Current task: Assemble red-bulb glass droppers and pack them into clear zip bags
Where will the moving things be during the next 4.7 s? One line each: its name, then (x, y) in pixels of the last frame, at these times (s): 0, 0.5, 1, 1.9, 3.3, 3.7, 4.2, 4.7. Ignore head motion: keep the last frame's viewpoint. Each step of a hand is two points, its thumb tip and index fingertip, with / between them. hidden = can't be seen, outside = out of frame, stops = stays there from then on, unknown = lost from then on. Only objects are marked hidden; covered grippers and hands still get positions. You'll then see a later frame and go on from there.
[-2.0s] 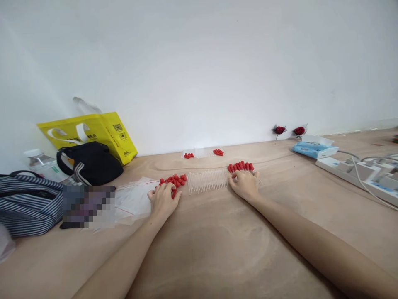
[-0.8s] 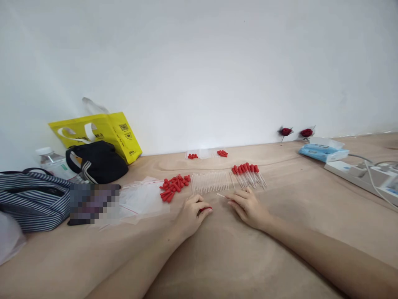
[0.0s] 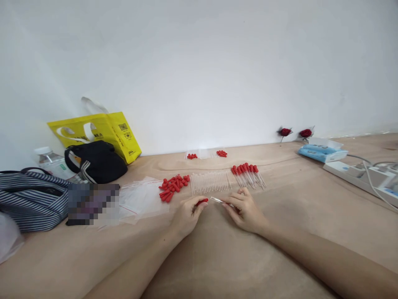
red rubber bulb: (203, 201) (202, 206) (205, 213) (207, 206) hidden hidden (231, 171) (231, 171)
glass dropper tube: (220, 201) (216, 207) (217, 211) (220, 205) hidden hidden (238, 183) (238, 183)
red rubber bulb: hidden hidden hidden hidden hidden (182, 186) (207, 210) (205, 201)
left hand: (206, 202)/(209, 202) (207, 206)/(210, 208) (212, 214)/(212, 218) (206, 210)/(207, 199) (177, 190)/(180, 187) (182, 188)/(188, 185) (208, 218)/(210, 206) (206, 203)/(209, 204)
right hand: (226, 206)/(218, 203) (223, 210)/(213, 207) (223, 209)/(219, 213) (226, 207)/(222, 206) (228, 179)/(230, 181) (229, 177)/(231, 181) (235, 203)/(231, 200) (229, 206)/(222, 206)

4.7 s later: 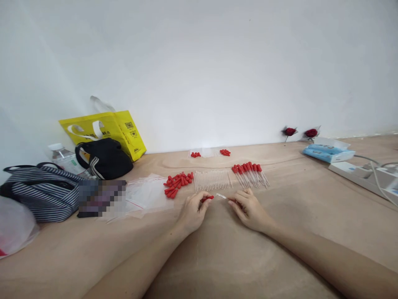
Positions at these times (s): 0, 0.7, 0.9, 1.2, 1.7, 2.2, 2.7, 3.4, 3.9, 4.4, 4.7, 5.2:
red rubber bulb: (208, 198) (202, 202) (205, 205) (209, 211) (210, 212) (210, 207) (208, 206) (241, 162) (234, 169) stops
glass dropper tube: (224, 197) (216, 202) (218, 204) (222, 209) (222, 210) (222, 206) (221, 206) (246, 173) (240, 179) stops
left hand: (210, 200)/(212, 200) (210, 201)/(213, 204) (210, 205)/(212, 208) (215, 211)/(216, 215) (215, 212)/(215, 215) (215, 210)/(216, 209) (212, 208)/(214, 210) (192, 191)/(190, 181) (183, 187)/(178, 183) (184, 185)/(181, 184) (183, 182)/(180, 182) (183, 178)/(180, 181)
right hand: (232, 203)/(225, 203) (225, 209)/(221, 210) (229, 206)/(221, 208) (231, 208)/(226, 211) (225, 209)/(225, 214) (225, 204)/(224, 211) (228, 209)/(226, 212) (246, 174)/(246, 177) (244, 173)/(248, 173) (230, 176)/(233, 180) (231, 176)/(232, 179) (245, 190)/(249, 196)

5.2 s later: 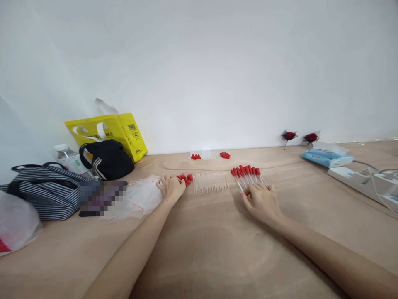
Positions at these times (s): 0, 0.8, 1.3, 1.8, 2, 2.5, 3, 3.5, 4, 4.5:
red rubber bulb: hidden (205, 210) (206, 203) (203, 206) (207, 211) (209, 214) (208, 213) (229, 171) stops
glass dropper tube: hidden (223, 203) (219, 204) (215, 208) (219, 211) (219, 214) (220, 212) (234, 179) hidden hidden
left hand: (182, 180)/(180, 183) (208, 211)/(212, 208) (208, 206)/(211, 207) (210, 208)/(211, 211) (211, 213)/(212, 216) (213, 215)/(215, 218) (212, 214)/(208, 219) (191, 197)/(190, 187) (182, 190)/(180, 185) (192, 174)/(187, 177)
right hand: (244, 193)/(247, 199) (229, 206)/(223, 206) (225, 209)/(220, 210) (225, 212)/(217, 212) (228, 212)/(221, 216) (223, 215)/(219, 218) (225, 214)/(223, 216) (234, 179)/(235, 178) (229, 178)/(231, 182) (228, 181)/(231, 184)

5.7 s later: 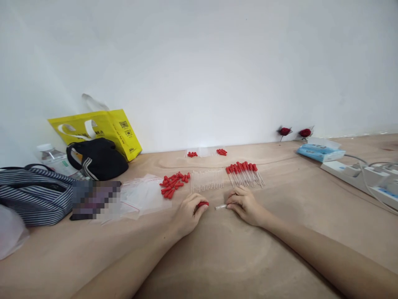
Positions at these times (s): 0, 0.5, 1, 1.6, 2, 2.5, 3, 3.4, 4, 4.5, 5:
red rubber bulb: (203, 203) (204, 203) (205, 212) (205, 212) (206, 212) (226, 168) stops
glass dropper tube: (223, 207) (216, 203) (216, 210) (216, 210) (217, 210) (231, 177) hidden hidden hidden (232, 181) (232, 181)
red rubber bulb: hidden hidden hidden hidden hidden hidden hidden hidden (189, 174) (204, 208) (202, 202)
glass dropper tube: hidden hidden hidden hidden hidden hidden hidden hidden hidden (222, 195) (215, 203)
left hand: (206, 205)/(209, 206) (207, 205)/(210, 207) (208, 212)/(209, 216) (209, 213)/(210, 215) (209, 213)/(210, 216) (196, 201)/(195, 189) (184, 194)/(184, 190) (187, 180)/(184, 179) (189, 177)/(188, 178) (206, 210)/(208, 206) (203, 205)/(204, 205)
right hand: (228, 206)/(227, 207) (223, 207)/(222, 209) (224, 208)/(222, 213) (220, 209)/(218, 214) (221, 209)/(218, 214) (232, 177)/(231, 175) (231, 173)/(232, 175) (222, 177)/(225, 179) (224, 174)/(226, 178) (230, 200)/(224, 199) (223, 209)/(220, 210)

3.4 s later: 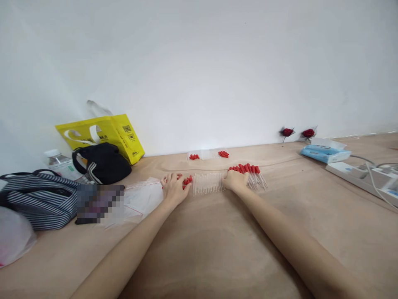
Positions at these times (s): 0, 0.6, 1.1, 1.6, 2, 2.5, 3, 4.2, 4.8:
red rubber bulb: hidden (192, 177) (207, 211) (204, 206) (202, 207) (206, 217) (205, 213) (227, 173) (227, 173)
glass dropper tube: hidden hidden (224, 198) (217, 207) (215, 211) (219, 215) (218, 212) hidden hidden
red rubber bulb: hidden hidden hidden hidden hidden hidden hidden (180, 189) (191, 188)
left hand: (189, 183)/(186, 182) (191, 180)/(191, 181) (209, 213)/(211, 210) (205, 208)/(207, 208) (206, 208)/(208, 210) (209, 217)/(212, 220) (210, 215)/(210, 216) (182, 192)/(181, 188) (191, 190)/(195, 188)
right hand: (225, 179)/(228, 181) (226, 177)/(229, 181) (232, 203)/(227, 202) (226, 212)/(223, 214) (224, 217)/(219, 218) (226, 215)/(222, 219) (223, 214)/(220, 216) (226, 181)/(229, 183) (233, 186)/(232, 187)

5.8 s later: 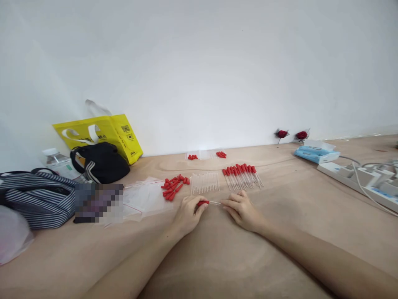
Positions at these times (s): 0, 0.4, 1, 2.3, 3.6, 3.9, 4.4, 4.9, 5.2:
red rubber bulb: (204, 202) (202, 203) (206, 209) (203, 208) (224, 169) stops
glass dropper tube: (216, 203) (215, 206) (217, 207) (214, 208) hidden hidden hidden (228, 182) (228, 182)
red rubber bulb: hidden hidden hidden hidden (178, 186) (178, 187) (205, 206) (205, 204) (205, 203)
glass dropper tube: hidden hidden hidden hidden hidden hidden (223, 179) (219, 202) (218, 204)
left hand: (207, 205)/(208, 204) (207, 204)/(210, 204) (209, 210)/(212, 212) (208, 208)/(207, 212) (179, 187)/(178, 188) (179, 187)/(176, 189) (203, 207)/(203, 207) (207, 205)/(210, 205) (207, 204)/(209, 205)
right hand: (226, 207)/(220, 207) (223, 212)/(217, 211) (229, 209)/(218, 211) (219, 209)/(219, 210) (220, 178)/(222, 180) (219, 180)/(219, 180) (225, 181)/(224, 181) (227, 205)/(221, 205) (225, 207)/(219, 208)

